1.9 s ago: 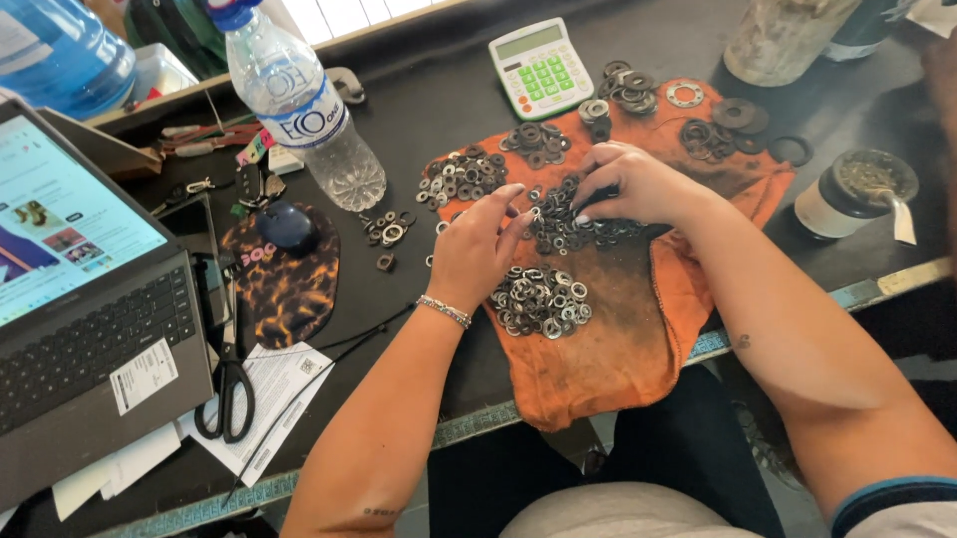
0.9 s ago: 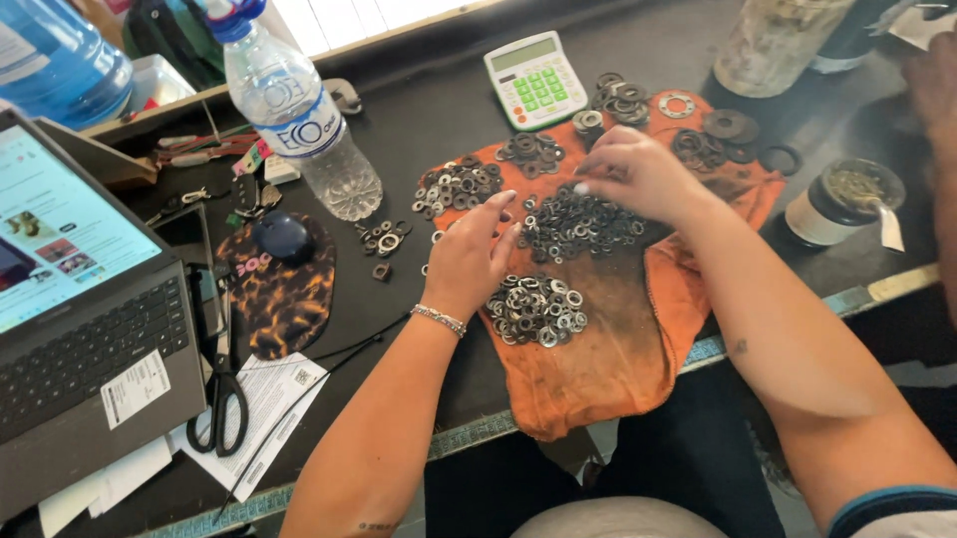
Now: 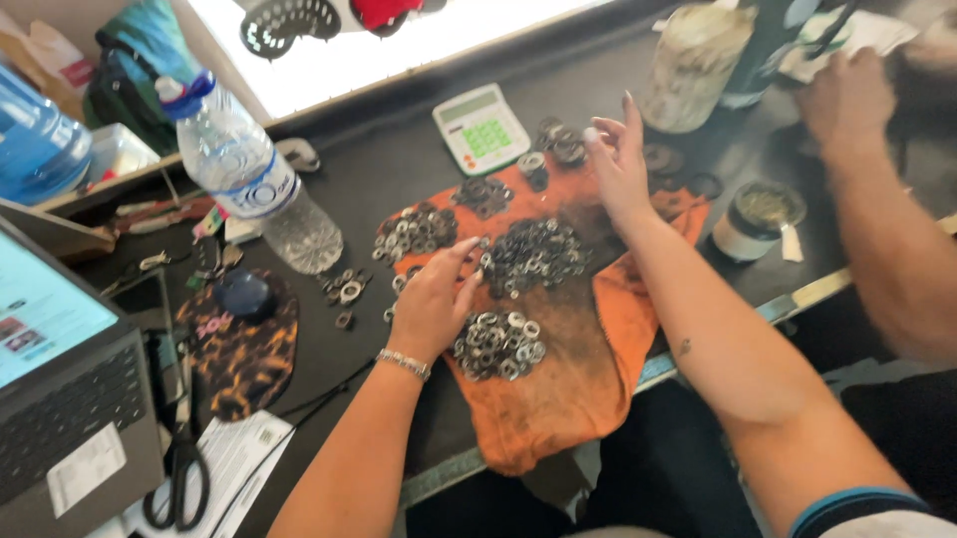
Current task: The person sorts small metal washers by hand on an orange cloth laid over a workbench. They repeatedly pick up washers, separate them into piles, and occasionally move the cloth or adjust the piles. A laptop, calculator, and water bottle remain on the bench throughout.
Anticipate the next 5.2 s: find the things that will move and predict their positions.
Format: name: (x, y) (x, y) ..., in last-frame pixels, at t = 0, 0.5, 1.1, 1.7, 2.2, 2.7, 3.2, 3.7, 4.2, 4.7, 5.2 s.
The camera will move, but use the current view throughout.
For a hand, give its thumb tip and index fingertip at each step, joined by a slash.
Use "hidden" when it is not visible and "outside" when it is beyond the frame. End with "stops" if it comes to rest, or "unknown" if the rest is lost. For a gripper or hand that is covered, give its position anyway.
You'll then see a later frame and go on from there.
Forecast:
left hand: (477, 276)/(477, 239) (479, 280)/(482, 245) (480, 280)/(483, 245) (482, 277)/(480, 243) (478, 272)/(473, 241) (479, 272)/(474, 240) (480, 271)/(475, 239) (481, 273)/(477, 238) (484, 270)/(477, 236) (483, 269)/(478, 237) (496, 281)/(491, 243)
right hand: (592, 133)/(631, 97) (698, 110)/(693, 91) (697, 109)/(688, 95) (664, 114)/(656, 85) (619, 129)/(610, 91) (590, 146)/(573, 115) (571, 163)/(553, 133) (637, 345)/(638, 292) unknown

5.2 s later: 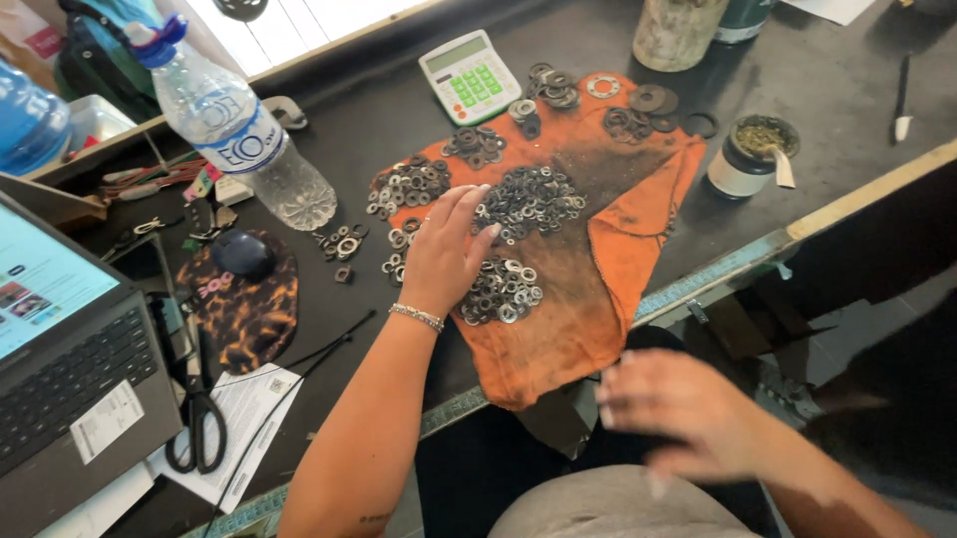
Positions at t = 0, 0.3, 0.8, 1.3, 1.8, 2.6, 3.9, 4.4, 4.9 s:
left hand: (491, 225)/(484, 188) (467, 234)/(469, 187) (468, 236)/(468, 191) (477, 241)/(477, 193) (481, 236)/(478, 190) (472, 241)/(471, 187) stops
right hand: (647, 481)/(607, 422) (571, 256)/(565, 227) (512, 214)/(508, 196) (518, 218)/(512, 203) (509, 221)/(504, 206) (511, 228)/(505, 213) (515, 226)/(509, 210) (517, 227)/(510, 213) (519, 234)/(509, 218)

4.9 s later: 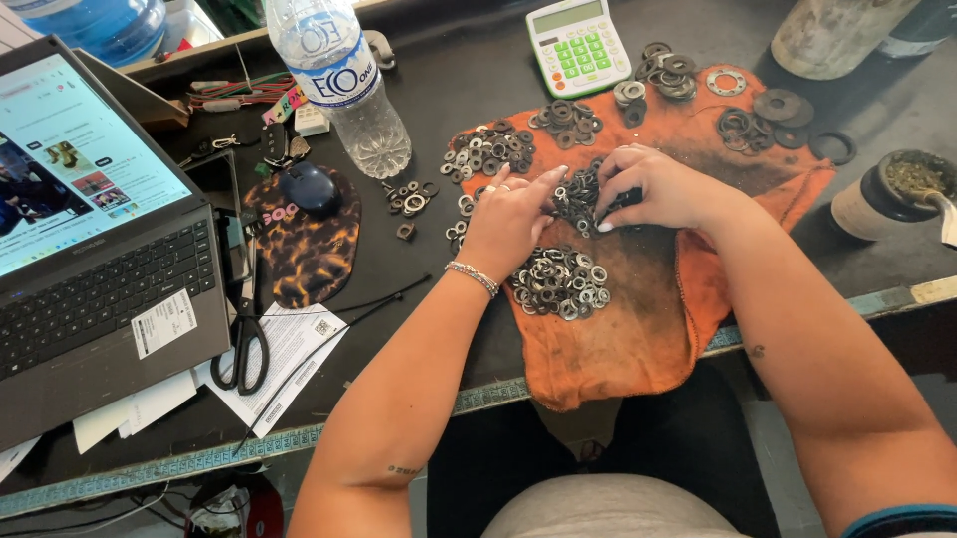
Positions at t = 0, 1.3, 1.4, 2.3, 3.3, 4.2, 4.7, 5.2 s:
right hand: (601, 229)/(594, 210) (627, 200)/(625, 184) (627, 197)/(623, 179) (639, 220)/(636, 206) (628, 178)/(628, 160) (607, 177)/(608, 169) (618, 163)/(620, 172) (614, 170)/(619, 184)

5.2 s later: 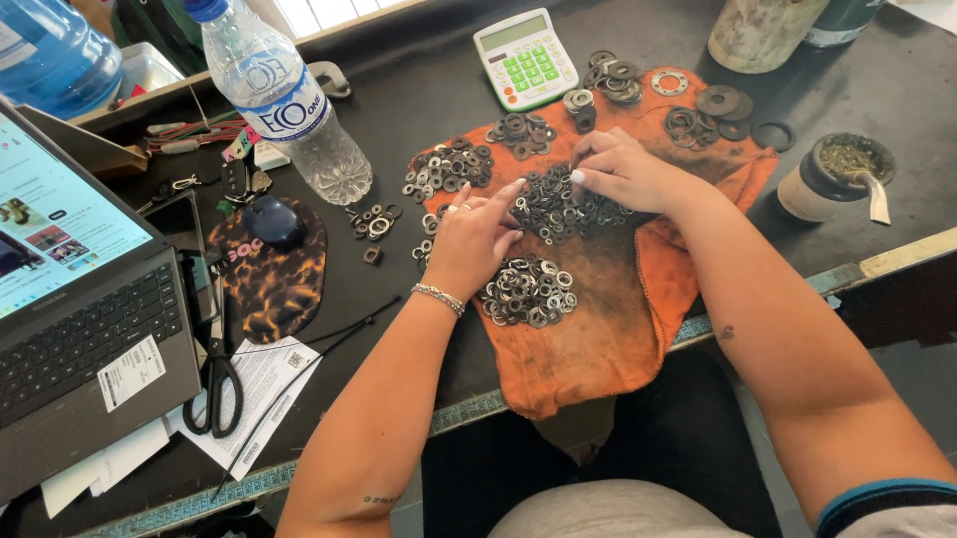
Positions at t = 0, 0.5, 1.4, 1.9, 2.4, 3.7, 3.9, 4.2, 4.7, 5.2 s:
right hand: (569, 177)/(576, 190) (569, 173)/(574, 183) (592, 158)/(605, 181) (570, 180)/(560, 176) (559, 208)/(553, 193) (553, 207)/(548, 196) (556, 208)/(551, 197) (553, 208)/(548, 192) (549, 206)/(548, 195) (568, 194)/(567, 183)

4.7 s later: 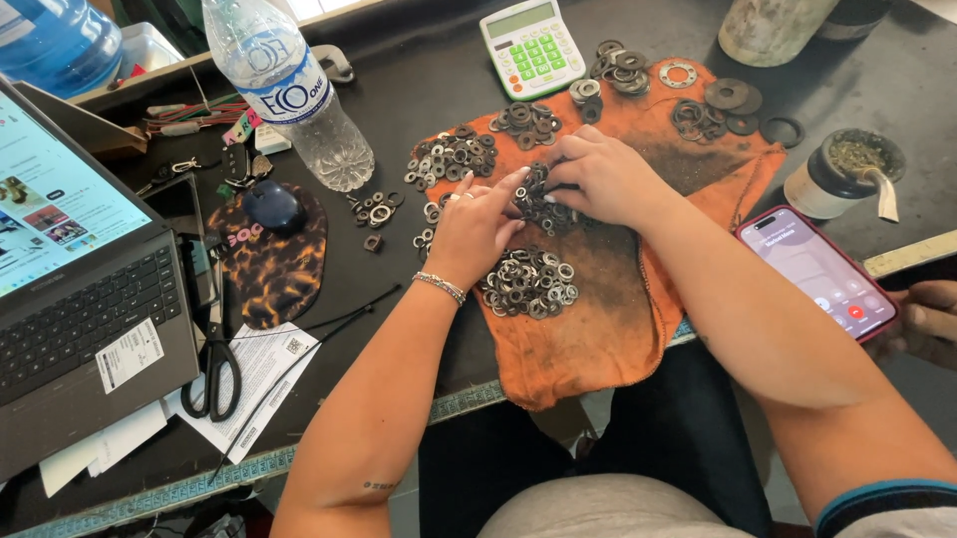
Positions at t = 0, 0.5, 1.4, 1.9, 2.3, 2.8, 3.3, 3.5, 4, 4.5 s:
small metal washer: hidden hidden hidden hidden (547, 205) (532, 200) (535, 209) (531, 200) (517, 211) hidden
left hand: (519, 227)/(528, 170) (520, 227)/(528, 171) (519, 227)/(528, 171) (521, 227)/(530, 171) (535, 227)/(533, 168) (538, 219)/(524, 158) (541, 214)/(516, 151) (536, 217)/(513, 150) (539, 225)/(522, 155) (522, 226)/(519, 158)
right hand: (553, 197)/(552, 185) (573, 185)/(572, 173) (586, 193)/(585, 178) (575, 195)/(571, 182) (555, 211)/(551, 195) (537, 211)/(536, 194) (529, 206)/(532, 188) (533, 205)/(531, 185) (533, 211)/(527, 203) (562, 202)/(560, 175)

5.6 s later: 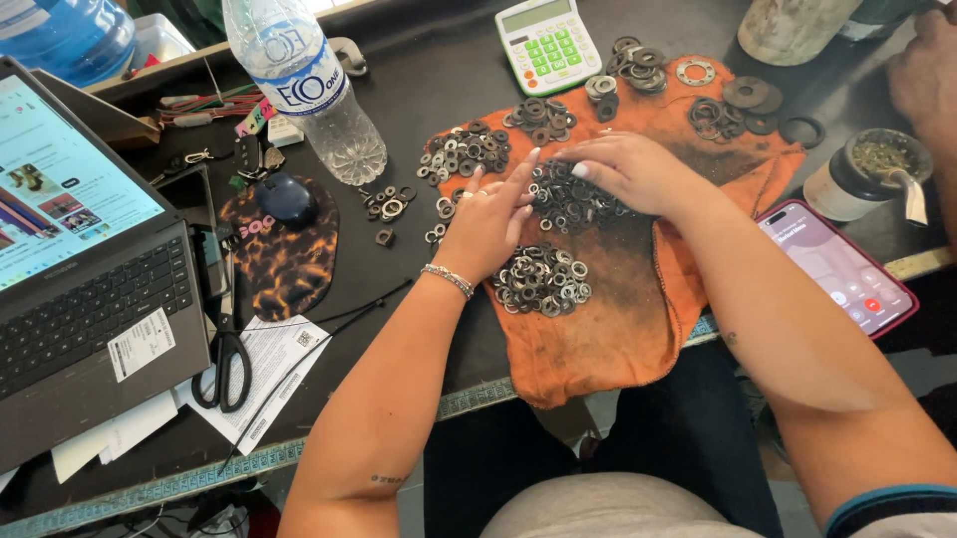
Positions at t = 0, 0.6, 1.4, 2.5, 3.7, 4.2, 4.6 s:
right hand: (571, 166)/(559, 161) (585, 157)/(578, 168) (587, 155)/(598, 157) (610, 128)/(616, 149) (597, 152)/(628, 187) (588, 158)/(593, 165) (591, 157)/(599, 165)

